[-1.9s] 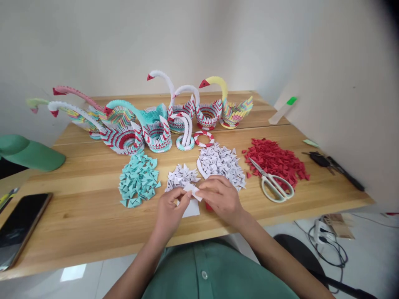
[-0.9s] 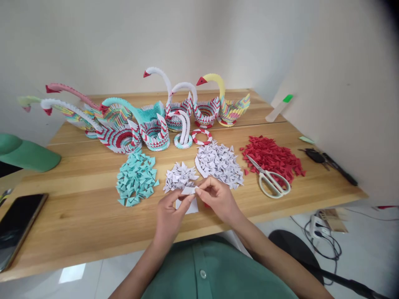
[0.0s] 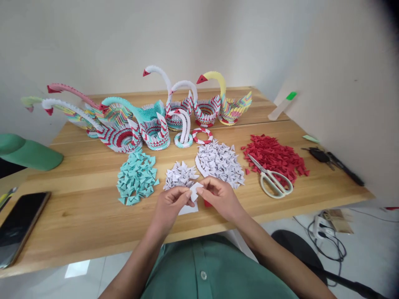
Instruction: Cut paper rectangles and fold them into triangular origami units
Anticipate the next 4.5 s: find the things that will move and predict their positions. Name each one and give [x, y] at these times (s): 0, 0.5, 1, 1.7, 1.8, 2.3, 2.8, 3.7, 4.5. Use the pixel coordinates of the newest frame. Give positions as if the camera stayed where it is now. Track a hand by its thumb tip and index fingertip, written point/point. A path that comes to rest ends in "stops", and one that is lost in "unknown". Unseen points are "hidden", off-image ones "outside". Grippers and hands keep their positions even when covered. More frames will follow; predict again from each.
right hand: [198, 189]/[200, 192] [200, 189]/[196, 190] [202, 196]/[194, 199] [197, 188]/[198, 194] [196, 188]/[199, 193] [202, 179]/[201, 182] [199, 189]/[196, 181] [195, 190]/[195, 186] [205, 190]/[193, 194]

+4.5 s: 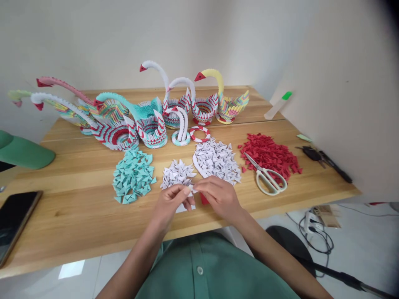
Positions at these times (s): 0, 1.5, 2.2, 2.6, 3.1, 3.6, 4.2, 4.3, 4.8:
left hand: [191, 187]/[190, 199] [199, 189]/[198, 200] [196, 190]/[191, 203] [194, 193]/[192, 203] [194, 194]/[194, 201] [190, 193]/[189, 203] [193, 199]/[192, 207] stops
right hand: [203, 188]/[191, 191] [199, 190]/[200, 195] [205, 194]/[195, 196] [202, 193]/[197, 197] [199, 193]/[199, 191] [198, 189]/[193, 181] [194, 192]/[201, 201] [194, 193]/[200, 201] [197, 189]/[203, 202]

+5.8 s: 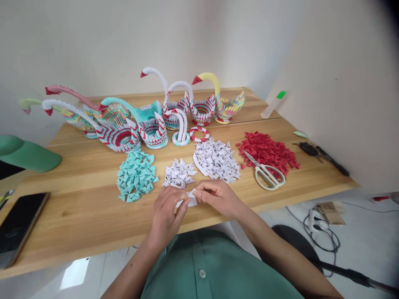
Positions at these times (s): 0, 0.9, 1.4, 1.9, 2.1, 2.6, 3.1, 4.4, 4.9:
white paper piece folded into a triangular unit: [191, 194] [202, 190] [197, 188] [203, 184] [211, 185] [219, 199] [213, 208] [213, 204] [213, 203]
left hand: [187, 198]/[188, 202] [194, 194]/[193, 191] [194, 189]/[191, 184] [196, 188]/[197, 196] [198, 193]/[200, 196] stops
right hand: [194, 192]/[200, 202] [201, 193]/[203, 198] [201, 185]/[204, 196] [202, 186]/[206, 192] [210, 184]/[213, 192] [218, 198]/[219, 205] [212, 207]/[214, 213] [212, 205]/[213, 207] [213, 204]/[214, 207]

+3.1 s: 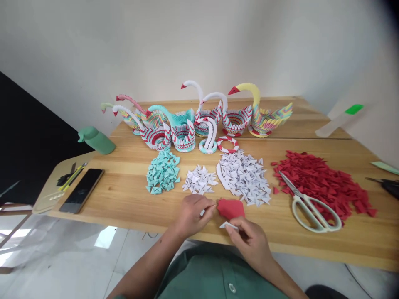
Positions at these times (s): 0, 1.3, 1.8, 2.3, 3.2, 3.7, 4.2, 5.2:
white paper piece folded into a triangular unit: [228, 226] [229, 221] [229, 220] [240, 215] [227, 208] [223, 208] [224, 213] [224, 207]
right hand: [228, 224]/[229, 231] [228, 222]/[228, 225] [228, 221]/[229, 224] [239, 214]/[238, 223] [240, 205]/[228, 213] [230, 208]/[228, 220] [230, 212]/[226, 211] [226, 209]/[219, 202]

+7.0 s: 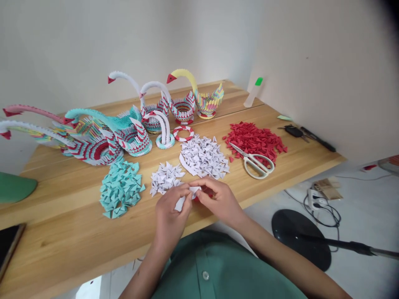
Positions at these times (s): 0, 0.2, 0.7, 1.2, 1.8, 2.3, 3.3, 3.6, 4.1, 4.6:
left hand: [189, 194]/[194, 196] [192, 196]/[195, 190] [193, 194]/[199, 184] [191, 193]/[193, 183] [195, 192]/[196, 178] [197, 190]/[196, 176] [189, 193]/[190, 201] [188, 193]/[191, 202] [189, 193]/[188, 201] [189, 191]/[191, 198]
right hand: [198, 191]/[189, 186] [201, 191]/[194, 188] [200, 189]/[194, 188] [199, 193]/[192, 188] [203, 188]/[199, 187] [202, 184]/[197, 182] [194, 192]/[189, 191] [192, 189]/[192, 192] stops

